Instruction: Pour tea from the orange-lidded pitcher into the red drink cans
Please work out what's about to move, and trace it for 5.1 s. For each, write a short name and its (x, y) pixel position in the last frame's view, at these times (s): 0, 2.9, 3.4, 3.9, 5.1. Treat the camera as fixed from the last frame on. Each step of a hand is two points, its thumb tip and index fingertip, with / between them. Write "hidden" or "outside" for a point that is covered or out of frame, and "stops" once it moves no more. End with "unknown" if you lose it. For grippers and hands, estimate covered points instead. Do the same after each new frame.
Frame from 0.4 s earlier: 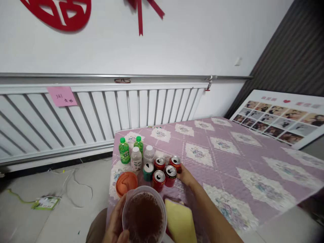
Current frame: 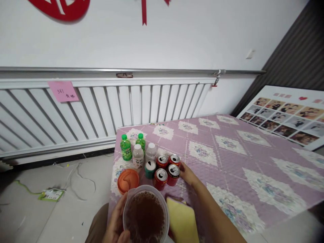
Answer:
clear plastic pitcher: (146, 216) (142, 231) (142, 231) (142, 231) (138, 226)
orange pitcher lid: (128, 181) (115, 174) (157, 197) (159, 202) hidden
left hand: (130, 224)/(128, 191) (109, 201)/(111, 154) outside/(151, 165) outside/(152, 168) outside/(119, 190)

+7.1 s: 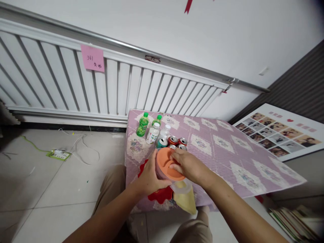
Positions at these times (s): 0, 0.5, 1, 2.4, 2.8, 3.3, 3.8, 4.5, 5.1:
right hand: (171, 165)/(171, 163) (167, 161)/(172, 162) (167, 162)/(170, 162) (170, 168)/(175, 171) (170, 170)/(176, 172) (175, 171)/(179, 170) (169, 167)/(176, 174) (177, 176)/(175, 174) (174, 178)/(172, 173)

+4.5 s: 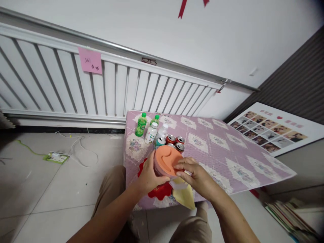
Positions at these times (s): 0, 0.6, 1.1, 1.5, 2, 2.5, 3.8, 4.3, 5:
orange pitcher lid: (169, 161) (169, 160) (169, 160) (170, 160) (168, 161) (165, 161) stops
right hand: (176, 170)/(173, 169) (173, 173)/(171, 169) (168, 171)/(169, 169) (171, 174)/(175, 165) (183, 177)/(178, 177) (183, 181)/(177, 175) (182, 191)/(179, 179) (195, 177)/(189, 173) (180, 176)/(176, 175)

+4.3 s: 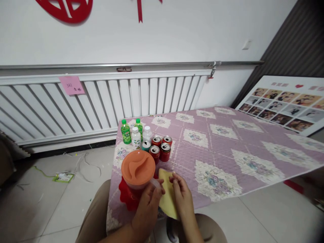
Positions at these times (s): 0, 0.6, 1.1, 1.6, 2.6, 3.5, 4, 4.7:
clear plastic pitcher: (138, 184) (138, 183) (135, 180) (131, 164) (126, 150) stops
orange pitcher lid: (138, 167) (137, 166) (134, 163) (128, 147) (123, 138) stops
red scalloped bowl: (135, 194) (135, 194) (135, 194) (135, 194) (135, 194) (135, 194) (138, 187) (139, 186)
yellow cloth: (169, 194) (169, 194) (169, 194) (169, 194) (169, 194) (169, 194) (169, 187) (176, 185)
left hand: (160, 185)/(164, 184) (141, 187)/(143, 207) (128, 184)/(131, 206) (120, 167)/(123, 186) (115, 147)/(115, 160) (110, 148)/(114, 153) (121, 185)/(121, 175) (123, 188)/(124, 177)
right hand: (173, 180)/(169, 176) (161, 180)/(159, 179) (160, 180)/(159, 179) (160, 180)/(159, 180) (160, 179)/(158, 178) (159, 179)/(157, 179) (160, 205)/(164, 188) (180, 204)/(172, 188)

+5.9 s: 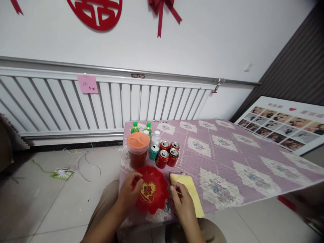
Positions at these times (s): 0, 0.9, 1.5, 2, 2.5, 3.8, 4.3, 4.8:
red drink can: (162, 159) (162, 159) (162, 159) (162, 159) (162, 158) (149, 177) (152, 181) (152, 181)
left hand: (140, 180)/(141, 179) (147, 158)/(145, 173) (118, 155)/(117, 150) (125, 157)/(125, 151) (125, 159)/(125, 152) (125, 161)/(123, 153) (124, 164)/(124, 155) (123, 159)/(121, 152)
right hand: (172, 187)/(171, 186) (178, 167)/(172, 183) (159, 177)/(161, 170) (161, 167)/(168, 159) (160, 156)/(164, 147) (141, 166)/(140, 159) (124, 150)/(122, 151) (129, 148)/(125, 153)

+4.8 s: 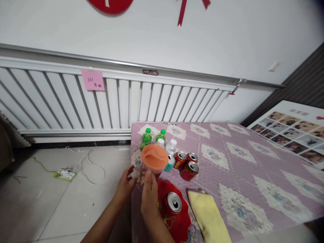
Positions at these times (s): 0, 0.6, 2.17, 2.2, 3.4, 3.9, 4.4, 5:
clear plastic pitcher: (153, 167) (145, 169) (262, 233) (267, 234) (247, 235) (229, 229) (227, 230) (217, 222)
orange pitcher lid: (155, 157) (145, 155) (284, 212) (289, 214) (254, 214) (237, 211) (230, 208) (216, 201)
red drink can: (172, 205) (172, 205) (172, 205) (172, 205) (170, 209) (170, 207) (167, 195) (169, 191)
left hand: (136, 175)/(134, 166) (138, 177)/(131, 157) outside outside (169, 234)/(166, 217) (171, 225)/(173, 188) (170, 212)/(166, 185) (171, 209)/(166, 182)
right hand: (148, 171)/(142, 173) (151, 171)/(152, 184) outside outside outside (275, 240)/outside (266, 231)/outside (247, 218)/(253, 231)

